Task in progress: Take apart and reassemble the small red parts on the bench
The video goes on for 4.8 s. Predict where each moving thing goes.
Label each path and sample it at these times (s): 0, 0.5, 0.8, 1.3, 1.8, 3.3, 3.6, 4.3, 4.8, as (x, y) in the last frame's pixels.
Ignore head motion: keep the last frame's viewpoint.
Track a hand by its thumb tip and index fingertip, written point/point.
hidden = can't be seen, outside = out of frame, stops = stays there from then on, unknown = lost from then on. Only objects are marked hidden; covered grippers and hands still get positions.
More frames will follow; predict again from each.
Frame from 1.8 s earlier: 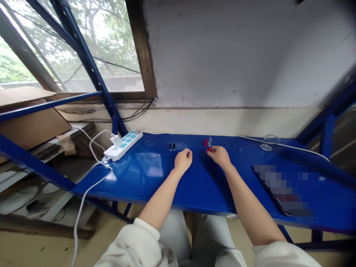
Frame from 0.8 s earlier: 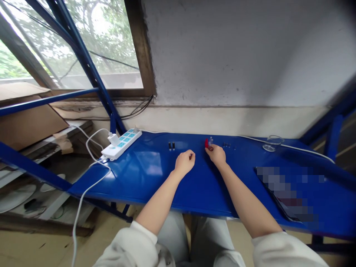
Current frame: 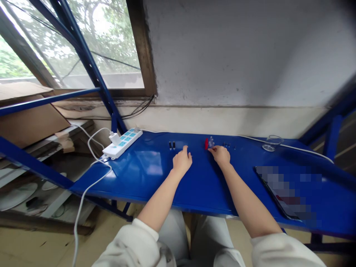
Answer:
small black part: (174, 145) (180, 146) (184, 147) (192, 150) (193, 150) (191, 152) (192, 152) (208, 150) (207, 151)
left hand: (189, 154)/(187, 147) (177, 150)/(173, 140) (176, 147)/(176, 143) (193, 149)/(192, 148) (190, 147)/(192, 153) (191, 146)/(190, 151) (192, 147)/(191, 152) (192, 151)/(195, 152) (193, 150)/(195, 151)
right hand: (209, 149)/(211, 150) (209, 151)/(213, 154) (203, 151)/(205, 155) (201, 146)/(201, 155) (200, 146)/(200, 156) (193, 154)/(192, 153) (192, 156)/(192, 155) (207, 153)/(209, 154) (208, 153)/(209, 152)

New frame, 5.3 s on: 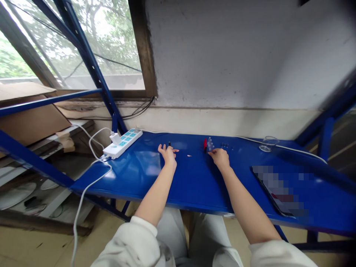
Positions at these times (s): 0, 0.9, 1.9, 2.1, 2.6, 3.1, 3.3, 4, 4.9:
small black part: (170, 144) hidden (188, 145) (187, 144) (188, 146) (195, 151) (203, 153) (205, 154) (198, 149)
left hand: (171, 146)/(161, 142) (177, 143)/(173, 143) (190, 146)/(188, 144) (187, 144)/(185, 143) (189, 145)/(188, 144) (197, 154)/(195, 151) (205, 156)/(203, 154) (207, 158)/(204, 152) (198, 148)/(198, 147)
right hand: (209, 153)/(211, 154) (198, 152)/(203, 159) (197, 148)/(194, 151) (199, 148)/(196, 148) (198, 148)/(196, 148) (205, 160)/(204, 160) (213, 159)/(212, 159) (211, 157)/(212, 157) (206, 158)/(205, 157)

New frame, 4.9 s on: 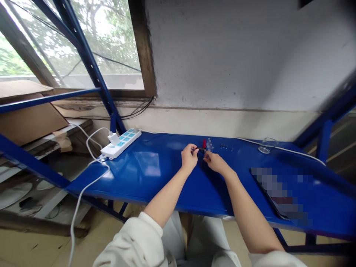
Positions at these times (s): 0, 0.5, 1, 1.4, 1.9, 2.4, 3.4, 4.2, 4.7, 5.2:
small black part: (197, 150) (197, 149) (201, 149) (199, 148) (196, 144) (190, 149) (168, 148) stops
left hand: (197, 149)/(197, 148) (196, 149)/(197, 148) (202, 150)/(204, 145) (201, 149)/(202, 145) (196, 145)/(196, 144) (194, 151)/(193, 151) (169, 150)/(168, 151) (206, 158)/(207, 144) (200, 154)/(201, 153) (197, 150)/(197, 149)
right hand: (205, 160)/(204, 159) (205, 159)/(204, 159) (204, 158)/(203, 157) (203, 154)/(203, 153) (202, 152)/(201, 151) (195, 155)/(195, 155) (207, 149)/(207, 149) (210, 156)/(213, 154) (210, 155)/(212, 154) (205, 156)/(205, 157)

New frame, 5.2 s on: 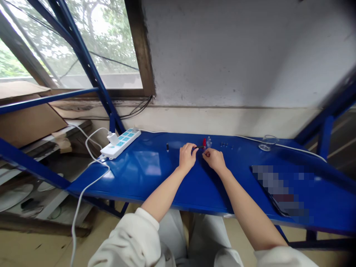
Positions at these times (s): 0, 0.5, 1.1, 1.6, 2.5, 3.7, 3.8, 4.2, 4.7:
small black part: (196, 149) (200, 150) (201, 151) (190, 143) (171, 148) stops
small red part: (204, 145) (204, 145) (204, 145) (204, 145) (204, 145) hidden hidden (195, 150) (195, 150)
left hand: (197, 149)/(197, 148) (200, 151)/(204, 143) (201, 152)/(203, 150) (189, 143)/(189, 142) (172, 145)/(171, 144) (203, 150)/(206, 144) (202, 148)/(204, 147) (192, 149)/(192, 149) (193, 150)/(193, 150)
right hand: (205, 154)/(205, 156) (204, 154)/(205, 156) (205, 154)/(204, 153) (200, 155)/(198, 152) (200, 156)/(198, 154) (210, 152)/(212, 151) (210, 151)/(211, 150) (209, 150)/(210, 150) (210, 151)/(209, 153)

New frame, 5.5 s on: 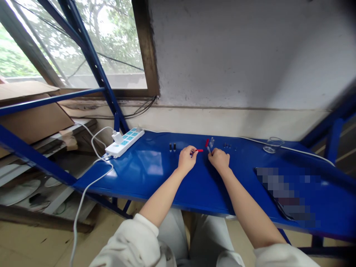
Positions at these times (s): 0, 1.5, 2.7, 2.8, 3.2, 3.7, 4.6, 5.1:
small red part: (200, 151) (198, 148) (200, 146) (198, 142) (179, 146) stops
left hand: (197, 151)/(198, 151) (194, 150)/(193, 149) (197, 144)/(196, 144) (194, 140)/(195, 139) (179, 142)/(179, 142) (178, 144)/(179, 144) (205, 150)/(209, 138) (205, 145)/(207, 146)
right hand: (211, 153)/(213, 155) (209, 147)/(209, 147) (201, 156)/(200, 144) (201, 155)/(201, 143) (201, 156)/(197, 152) (202, 156)/(198, 153) (213, 153)/(212, 151) (208, 153)/(209, 147)

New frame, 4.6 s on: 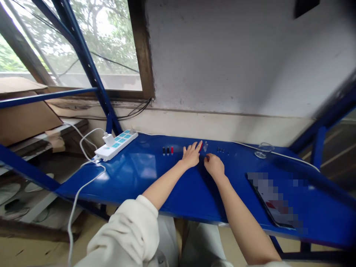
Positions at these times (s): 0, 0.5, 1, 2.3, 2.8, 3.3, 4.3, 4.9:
small red part: (201, 148) (200, 149) (194, 156) (190, 152) (197, 154) (179, 146) (176, 150) (176, 150)
left hand: (199, 154)/(203, 142) (199, 149)/(200, 150) (192, 156)/(191, 155) (187, 152)/(186, 151) (195, 154)/(194, 153) (180, 142)/(180, 143) (175, 148)/(177, 148) (198, 147)/(201, 136)
right hand: (206, 158)/(205, 156) (202, 157)/(203, 152) (200, 156)/(203, 150) (203, 150)/(203, 152) (202, 151)/(199, 149) (200, 153)/(198, 148) (200, 155)/(198, 150) (208, 154)/(206, 151)

